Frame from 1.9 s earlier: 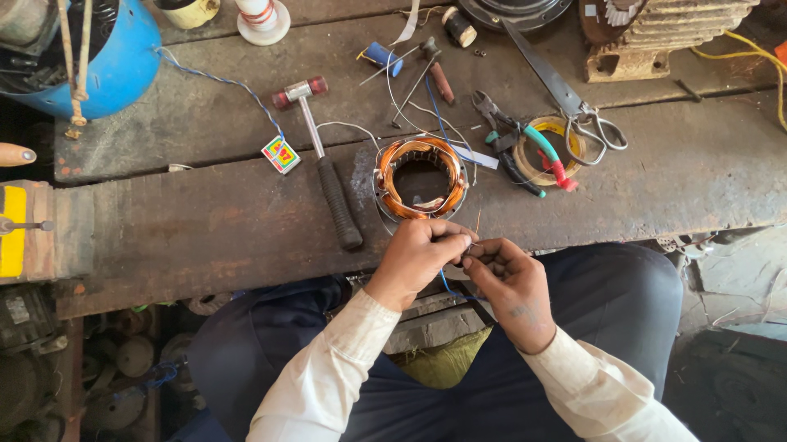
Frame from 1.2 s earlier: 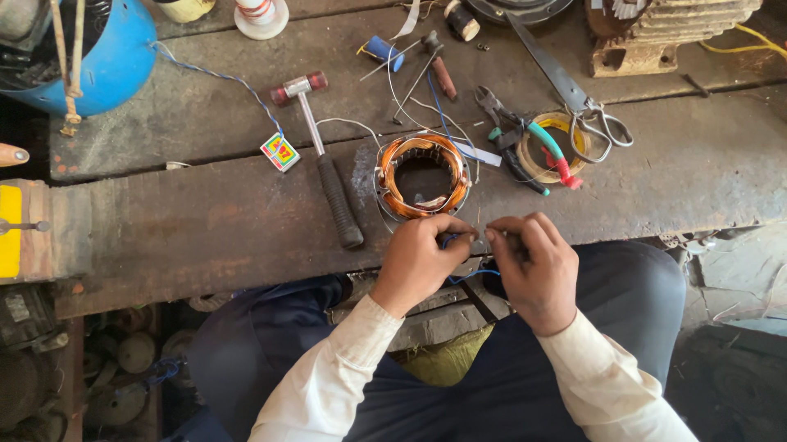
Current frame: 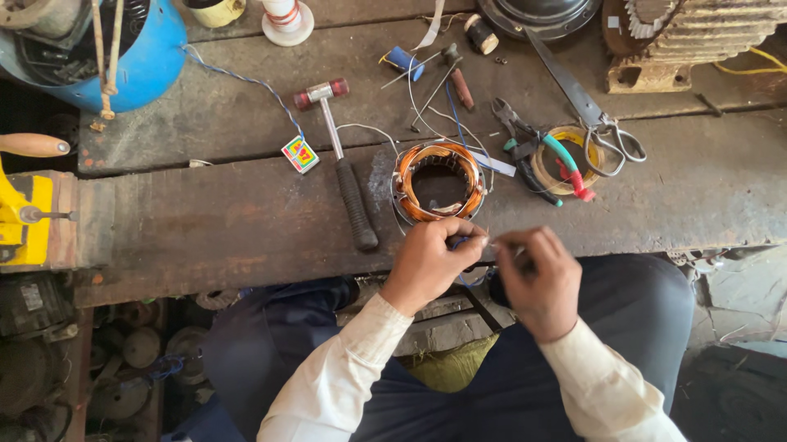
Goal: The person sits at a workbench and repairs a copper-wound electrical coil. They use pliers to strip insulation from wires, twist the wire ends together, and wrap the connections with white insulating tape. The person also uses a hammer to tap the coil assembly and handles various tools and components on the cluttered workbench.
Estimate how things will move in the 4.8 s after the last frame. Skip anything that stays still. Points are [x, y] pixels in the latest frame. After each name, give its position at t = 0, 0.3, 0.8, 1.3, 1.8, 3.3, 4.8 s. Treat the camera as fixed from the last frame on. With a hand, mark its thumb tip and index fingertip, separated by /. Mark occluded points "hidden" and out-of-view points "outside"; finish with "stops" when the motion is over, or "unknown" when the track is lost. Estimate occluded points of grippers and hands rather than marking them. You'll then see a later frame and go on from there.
blue lead wire: [457, 242] [459, 243] [456, 241] [458, 243] [462, 289] [455, 292] [481, 302]
left hand: [482, 242]/[483, 236] [483, 244]/[481, 240] [480, 240]/[481, 236] [483, 243]/[481, 239] [481, 246]/[484, 244] [480, 249]/[479, 245] [492, 242]/[503, 237]
right hand: [500, 246]/[504, 239] [503, 240]/[509, 234] [492, 258]/[498, 250] [501, 239]/[506, 232] [500, 263]/[503, 254] [499, 248]/[502, 240] [510, 240]/[512, 240]

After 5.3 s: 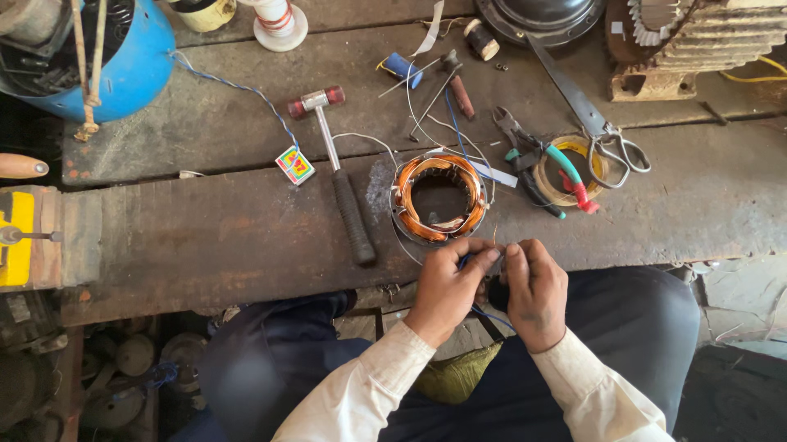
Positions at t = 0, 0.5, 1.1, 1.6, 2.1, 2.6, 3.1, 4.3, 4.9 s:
green and red handled cutting pliers: [542, 162] [542, 162] [542, 162] [536, 155] [751, 173] [536, 299] [529, 291] [651, 182] [665, 204]
blue lead wire: [484, 314] [485, 312] [487, 304] [487, 305] [485, 303] [489, 299] [489, 301] [508, 285] [438, 334]
right hand: [512, 246]/[510, 259] [520, 242]/[510, 266] [544, 176]/[563, 166] [519, 185]/[539, 160] [730, 191]/[712, 172] [520, 327]/[514, 293] [526, 314]/[526, 292] [631, 195]/[666, 191] [462, 372]/[466, 341]

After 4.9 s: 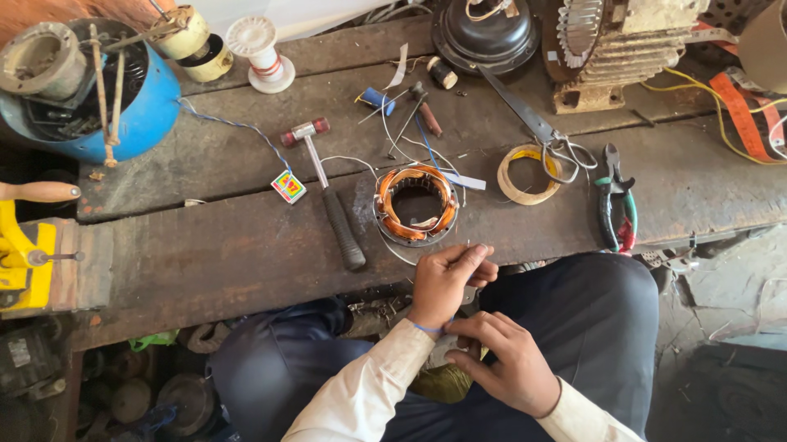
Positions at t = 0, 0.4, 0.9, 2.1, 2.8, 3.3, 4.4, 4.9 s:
blue lead wire: [428, 329] [451, 340] [481, 299] [478, 292] [447, 267] stops
blue lead wire: [427, 142] [427, 142] [427, 142] [427, 142] [427, 142] [427, 142] [480, 85] [467, 99]
left hand: [479, 249]/[491, 252] [481, 249]/[492, 247] [467, 238]/[484, 247] [458, 239]/[474, 240] [446, 245]/[437, 235] [417, 254]/[414, 210] [384, 225]/[380, 194] [443, 271]/[426, 202]
right hand: [451, 358]/[452, 328] [456, 328]/[458, 318] [492, 351]/[481, 342] [509, 341]/[502, 333] [491, 163]/[495, 156] [470, 194]/[475, 188] [508, 121]/[519, 125] [497, 128]/[509, 133]

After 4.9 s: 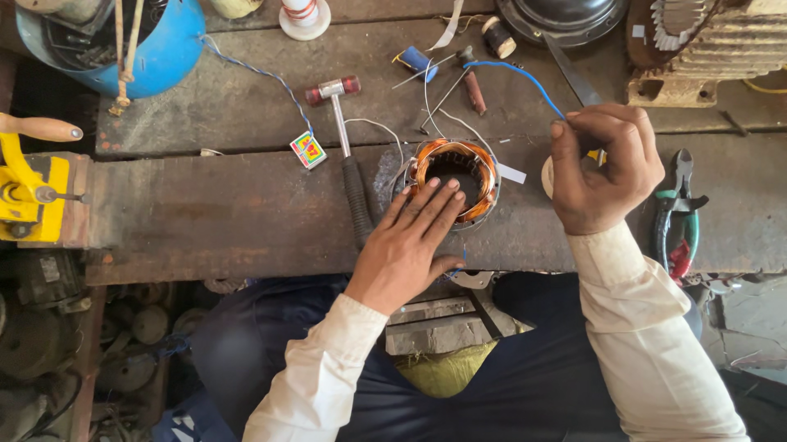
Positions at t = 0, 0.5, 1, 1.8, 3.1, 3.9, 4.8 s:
blue lead wire: [531, 79] [482, 107] [432, 209] [373, 294] [427, 273] hidden hidden
left hand: [465, 270]/[459, 193] [453, 231]/[443, 188] [430, 218]/[423, 203] [387, 200]/[385, 198] [449, 277]/[447, 279] [448, 273]/[445, 271] [428, 272]/[434, 259]
right hand: [561, 120]/[575, 129] [515, 142]/[523, 139] [442, 218]/[443, 204] [426, 249]/[423, 232] [458, 302]/[450, 304] [457, 302]/[463, 288] [455, 277]/[457, 260]

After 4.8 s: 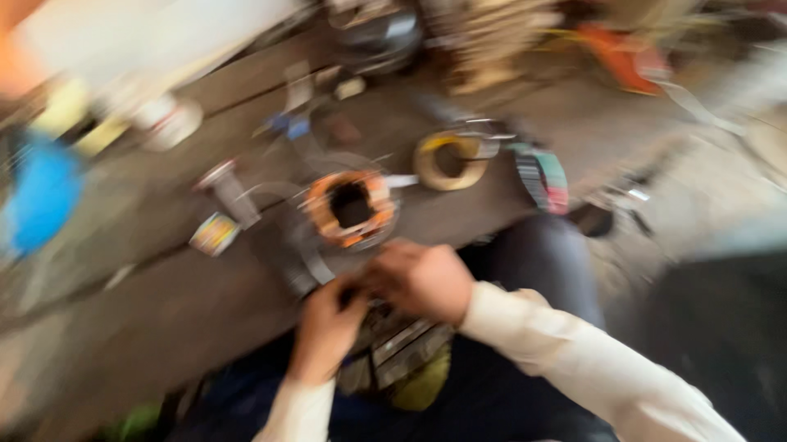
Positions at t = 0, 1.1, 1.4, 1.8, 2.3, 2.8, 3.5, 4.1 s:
blue lead wire: hidden [348, 286] [353, 287] [348, 355] [353, 361] [363, 293] stops
left hand: [361, 297]/[363, 283] [365, 277]/[369, 277] [370, 283]/[370, 281] [378, 282]/[385, 280] [387, 287]/[395, 287] [384, 289]/[384, 284] stops
right hand: [377, 290]/[372, 274] [384, 279]/[386, 269] [387, 264]/[386, 258] [395, 299]/[393, 290] [398, 299]/[397, 291] [398, 267]/[399, 256] [401, 268]/[398, 259] [401, 294]/[400, 288]

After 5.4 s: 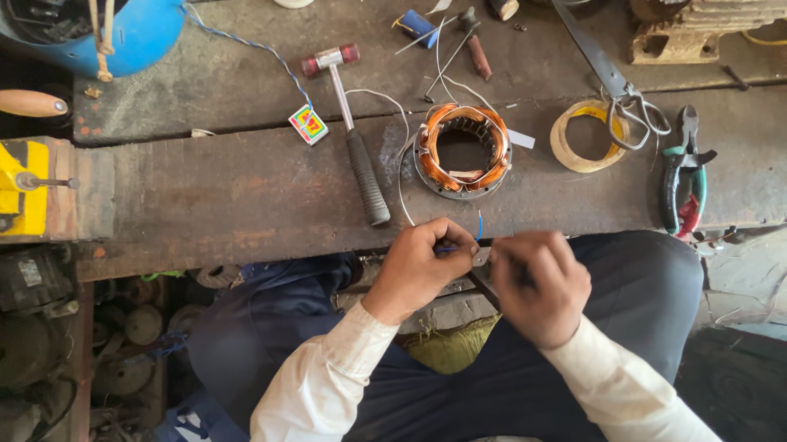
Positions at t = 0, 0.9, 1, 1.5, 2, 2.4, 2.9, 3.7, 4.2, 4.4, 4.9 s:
white insulating sleeve: [472, 92] [472, 92] [472, 92] [472, 92] [472, 92] [472, 92] [472, 92] [472, 92] [472, 92] [472, 90] outside
left hand: [472, 252]/[470, 249] [472, 252]/[471, 248] [471, 252]/[471, 248] [473, 253]/[475, 247] [470, 246]/[471, 240] [470, 248]/[472, 241] [470, 252]/[471, 243] [472, 243]/[470, 241] [474, 242]/[467, 235] [472, 246]/[462, 233] [471, 247]/[469, 236]
right hand: [497, 252]/[498, 247] [487, 260]/[492, 256] [495, 246]/[499, 242] [497, 240]/[501, 232] [487, 251]/[491, 244] [482, 254]/[486, 244] [491, 252]/[494, 245] [499, 237]/[506, 229] [506, 79]/[513, 66] [490, 108]/[496, 95] [626, 27]/[647, 14]

